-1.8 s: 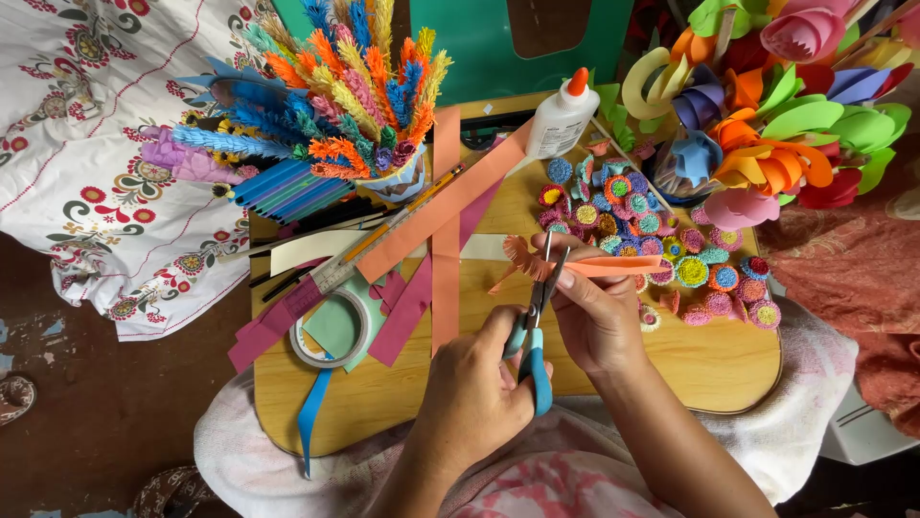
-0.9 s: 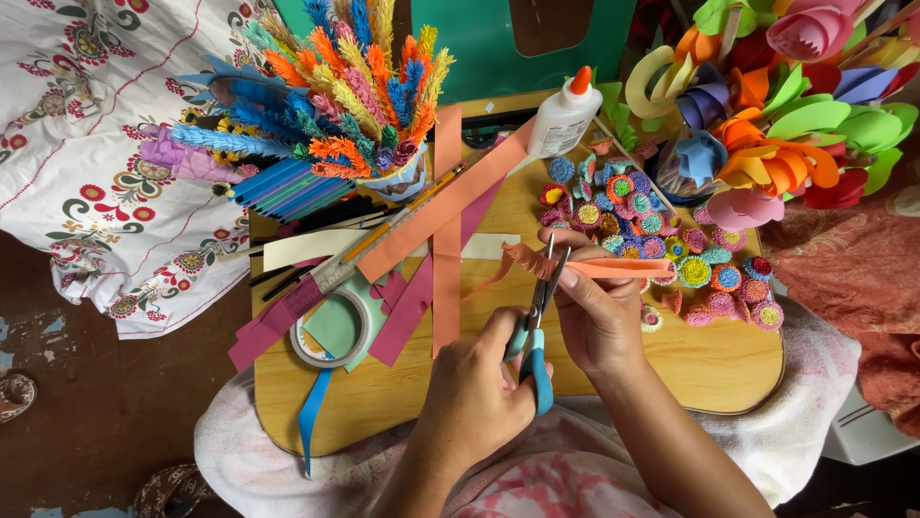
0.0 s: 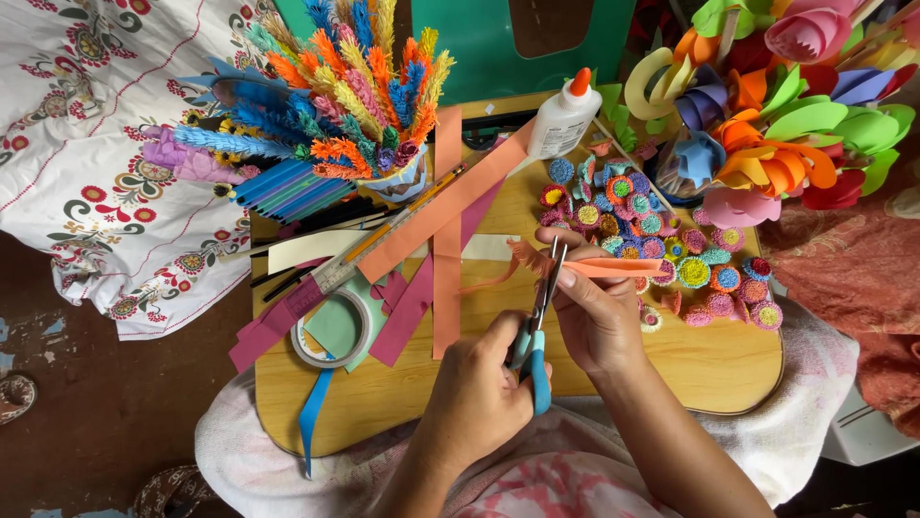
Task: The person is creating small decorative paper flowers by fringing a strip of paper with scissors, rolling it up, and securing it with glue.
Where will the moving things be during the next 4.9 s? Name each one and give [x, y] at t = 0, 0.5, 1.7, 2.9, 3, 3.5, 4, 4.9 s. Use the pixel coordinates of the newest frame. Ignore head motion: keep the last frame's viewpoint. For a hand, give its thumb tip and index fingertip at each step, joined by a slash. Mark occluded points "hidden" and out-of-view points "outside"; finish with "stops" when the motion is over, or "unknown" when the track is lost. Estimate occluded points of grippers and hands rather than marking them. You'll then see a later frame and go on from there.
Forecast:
left hand: [542, 371]/[531, 342] [540, 367]/[532, 339] [543, 372]/[532, 340] [532, 364]/[529, 339] [537, 373]/[531, 342] [541, 373]/[531, 349] [540, 370]/[532, 345] [523, 368]/[528, 336]

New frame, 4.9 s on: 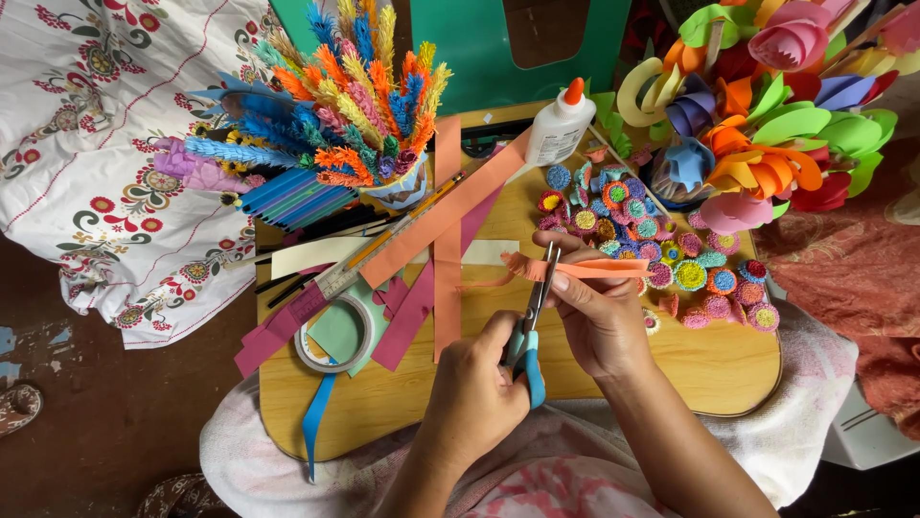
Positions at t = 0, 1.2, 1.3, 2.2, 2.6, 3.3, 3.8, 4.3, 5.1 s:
blue-handled scissors: [528, 324] [529, 325] [530, 325] [529, 322] [529, 321] [531, 327] [540, 348] [540, 348] [540, 335]
left hand: [520, 370]/[525, 339] [533, 371]/[527, 347] [535, 371]/[529, 344] [528, 367]/[527, 336] [526, 367]/[527, 339] [537, 373]/[530, 351] [537, 392]/[539, 349] [537, 389]/[537, 349] [546, 384]/[535, 350]
right hand: [557, 280]/[554, 269] [559, 278]/[546, 255] [557, 279]/[545, 258] [557, 278]/[546, 253] [558, 277]/[548, 248] [559, 282]/[560, 273] [593, 290]/[590, 274] [597, 287]/[593, 271] [570, 290]/[573, 289]

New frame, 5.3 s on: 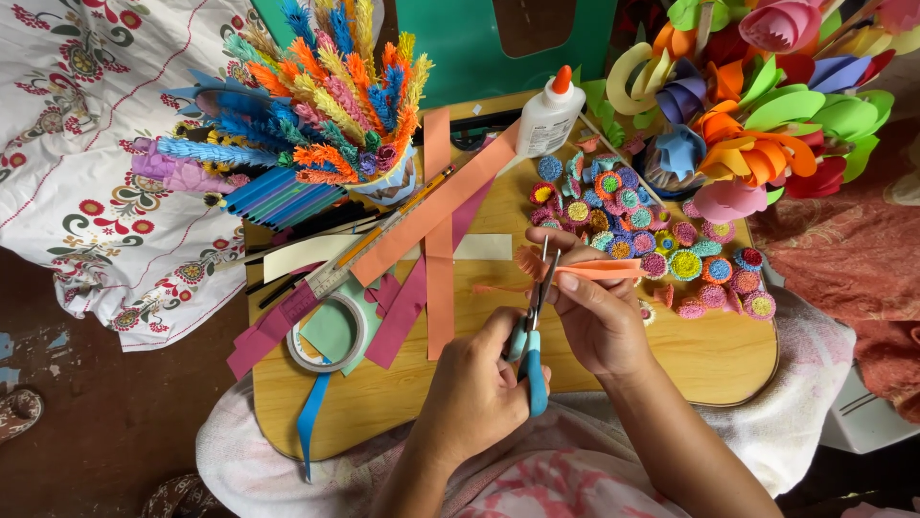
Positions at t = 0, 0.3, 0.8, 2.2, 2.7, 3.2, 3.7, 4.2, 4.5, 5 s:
fringed orange paper strip: [569, 269] [567, 267] [565, 270] [563, 267] [562, 268] [560, 260] [560, 251] stops
left hand: [544, 377]/[528, 345] [538, 371]/[526, 338] [541, 370]/[525, 339] [534, 369]/[523, 344] [537, 372]/[523, 340] [536, 364]/[527, 333] stops
right hand: [567, 279]/[556, 276] [568, 277]/[561, 275] [557, 284]/[553, 271] [554, 280]/[551, 271] [557, 281]/[550, 272] [556, 273]/[549, 263] [553, 266]/[548, 247] [552, 261]/[551, 252] stops

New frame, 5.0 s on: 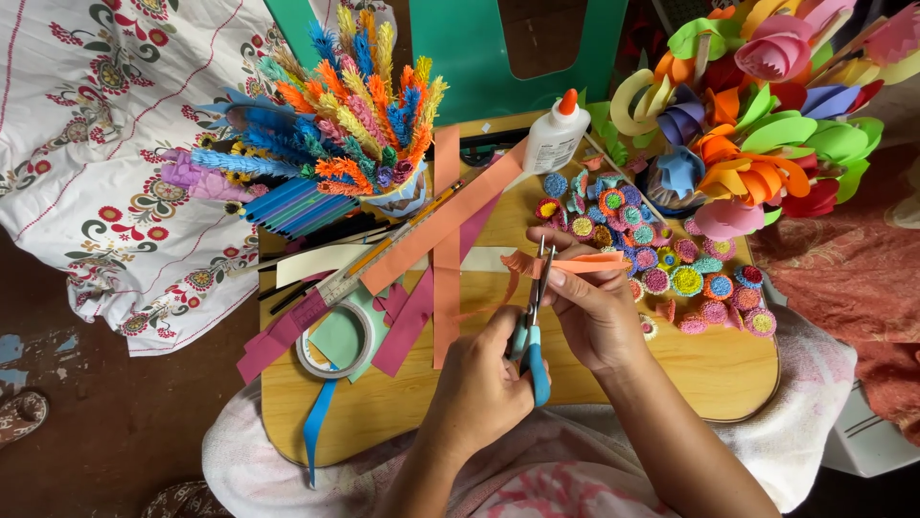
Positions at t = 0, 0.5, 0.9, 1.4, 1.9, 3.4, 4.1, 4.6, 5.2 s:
blue-handled scissors: [529, 321] [529, 322] [531, 322] [531, 325] [531, 326] [531, 373] [546, 347] stops
fringed orange paper strip: [558, 265] [559, 266] [559, 267] [559, 270] [560, 272] [583, 279] [577, 284] [578, 281] [582, 278]
left hand: [539, 367]/[529, 341] [540, 368]/[528, 346] [544, 370]/[533, 342] [540, 373]/[534, 344] [539, 373]/[531, 346] [556, 446]/[564, 373] [558, 393]/[551, 328] [570, 393]/[551, 320] [564, 393]/[550, 336]
right hand: [555, 276]/[553, 267] [556, 278]/[555, 269] [555, 278]/[552, 269] [555, 281]/[555, 279] [556, 285]/[562, 281] [599, 290]/[599, 278] [595, 299]/[589, 279] [591, 291]/[592, 277] [594, 289]/[594, 276]

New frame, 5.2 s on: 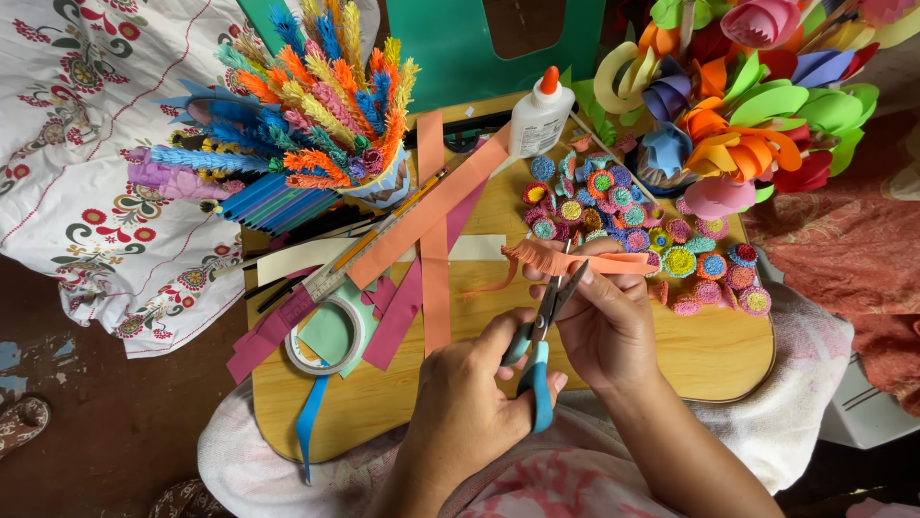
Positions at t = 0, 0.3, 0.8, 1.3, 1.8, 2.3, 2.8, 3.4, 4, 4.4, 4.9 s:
left hand: [555, 383]/[538, 324] [551, 379]/[536, 321] [552, 379]/[539, 315] [552, 378]/[541, 318] [551, 377]/[541, 319] [550, 375]/[538, 321] [548, 372]/[534, 325] [542, 370]/[533, 319] [543, 386]/[518, 301] [549, 371]/[527, 287] [554, 371]/[531, 294]

